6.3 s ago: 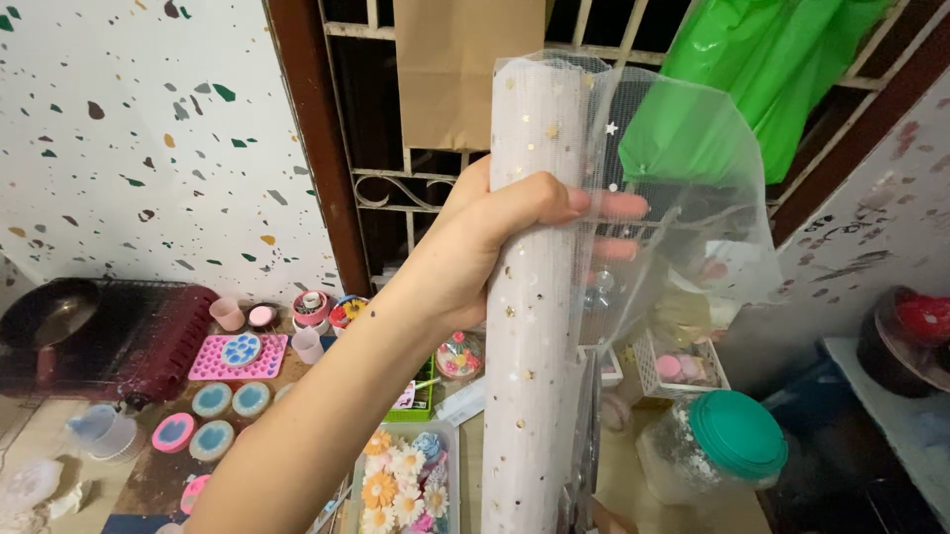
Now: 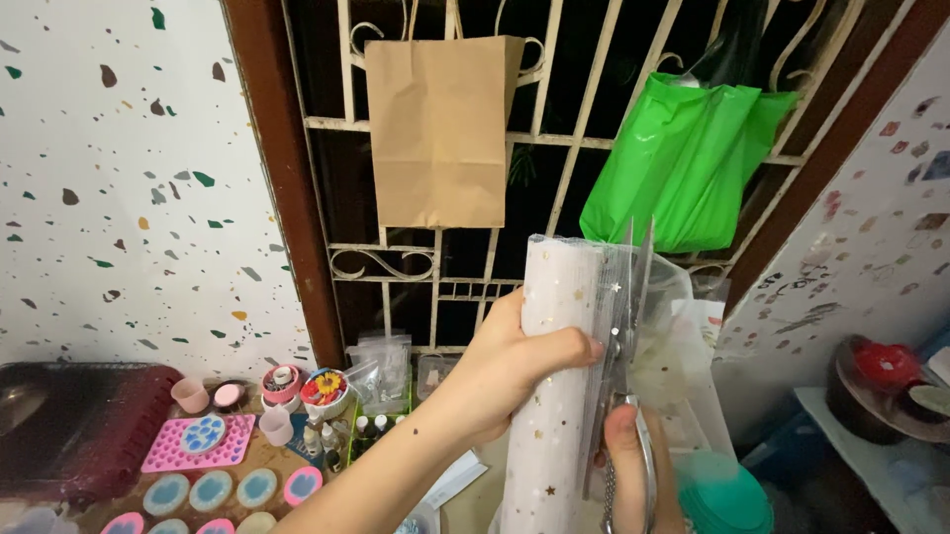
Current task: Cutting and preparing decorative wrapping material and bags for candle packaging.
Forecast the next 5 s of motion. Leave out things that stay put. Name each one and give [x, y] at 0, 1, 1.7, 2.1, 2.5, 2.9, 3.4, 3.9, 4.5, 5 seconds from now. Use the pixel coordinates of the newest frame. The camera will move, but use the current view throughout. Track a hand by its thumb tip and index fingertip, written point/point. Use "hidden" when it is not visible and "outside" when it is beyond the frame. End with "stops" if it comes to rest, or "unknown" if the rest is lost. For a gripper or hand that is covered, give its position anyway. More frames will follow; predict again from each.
roll of white sequined tulle: [552, 389] [381, 395] [472, 531] outside outside outside stops
metal scissors: [623, 371] [647, 530] outside outside outside stops
sheer sequined tulle sheet: [675, 371] outside outside outside [577, 528] [640, 443] [669, 353] [677, 404] [575, 528] outside
left hand: [590, 345]/[599, 309] [393, 281]/[379, 260] [496, 418]/[461, 405] [501, 433]/[468, 426] [487, 451]/[443, 419] [494, 419]/[483, 410] [580, 416]/[579, 391] [545, 396]/[548, 398] outside/[484, 495] outside/[504, 511]
right hand: [636, 459]/[609, 439] outside outside unknown

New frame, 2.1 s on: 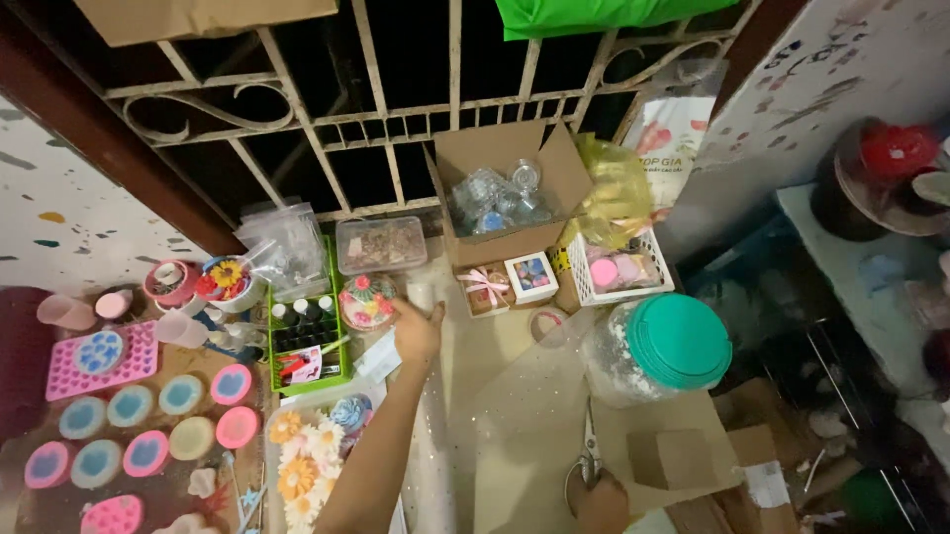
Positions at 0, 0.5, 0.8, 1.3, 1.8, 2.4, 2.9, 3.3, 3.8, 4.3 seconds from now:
roll of white sequined tulle: [429, 415] [426, 415] [448, 424] stops
sheer sequined tulle sheet: [534, 398] [533, 382] [588, 317] [627, 205] [630, 285] [516, 414] [479, 441] [463, 465] [422, 497] [467, 436]
left hand: [441, 307]/[404, 304] [432, 324]/[378, 299] [428, 297]/[416, 286] [503, 312]/[504, 276] [423, 327]/[431, 324] [241, 520]/[377, 441] [343, 509]/[412, 443] [351, 513]/[422, 451] outside [120, 437]/[330, 413]

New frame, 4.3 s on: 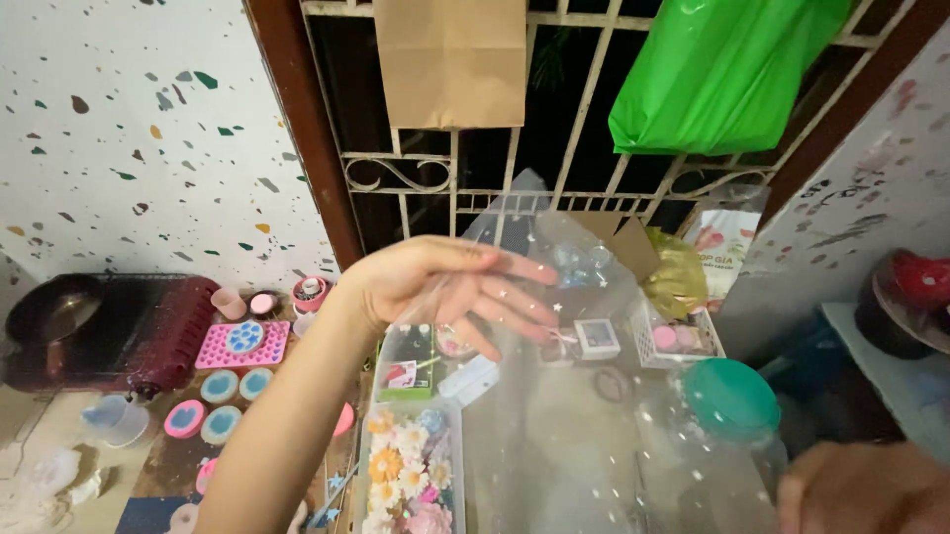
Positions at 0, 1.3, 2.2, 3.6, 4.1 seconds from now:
sheer sequined tulle sheet: [572, 371] [540, 401] [545, 399] [552, 360] [616, 309]
left hand: [493, 247]/[551, 277] [475, 379]/[501, 356] [467, 385]/[437, 380] [510, 266]/[509, 265] [413, 252]/[549, 261]
right hand: [702, 403]/[712, 388] [631, 392]/[628, 376] [642, 412]/[643, 377] [674, 383]/[672, 317] [655, 297]/[656, 282]

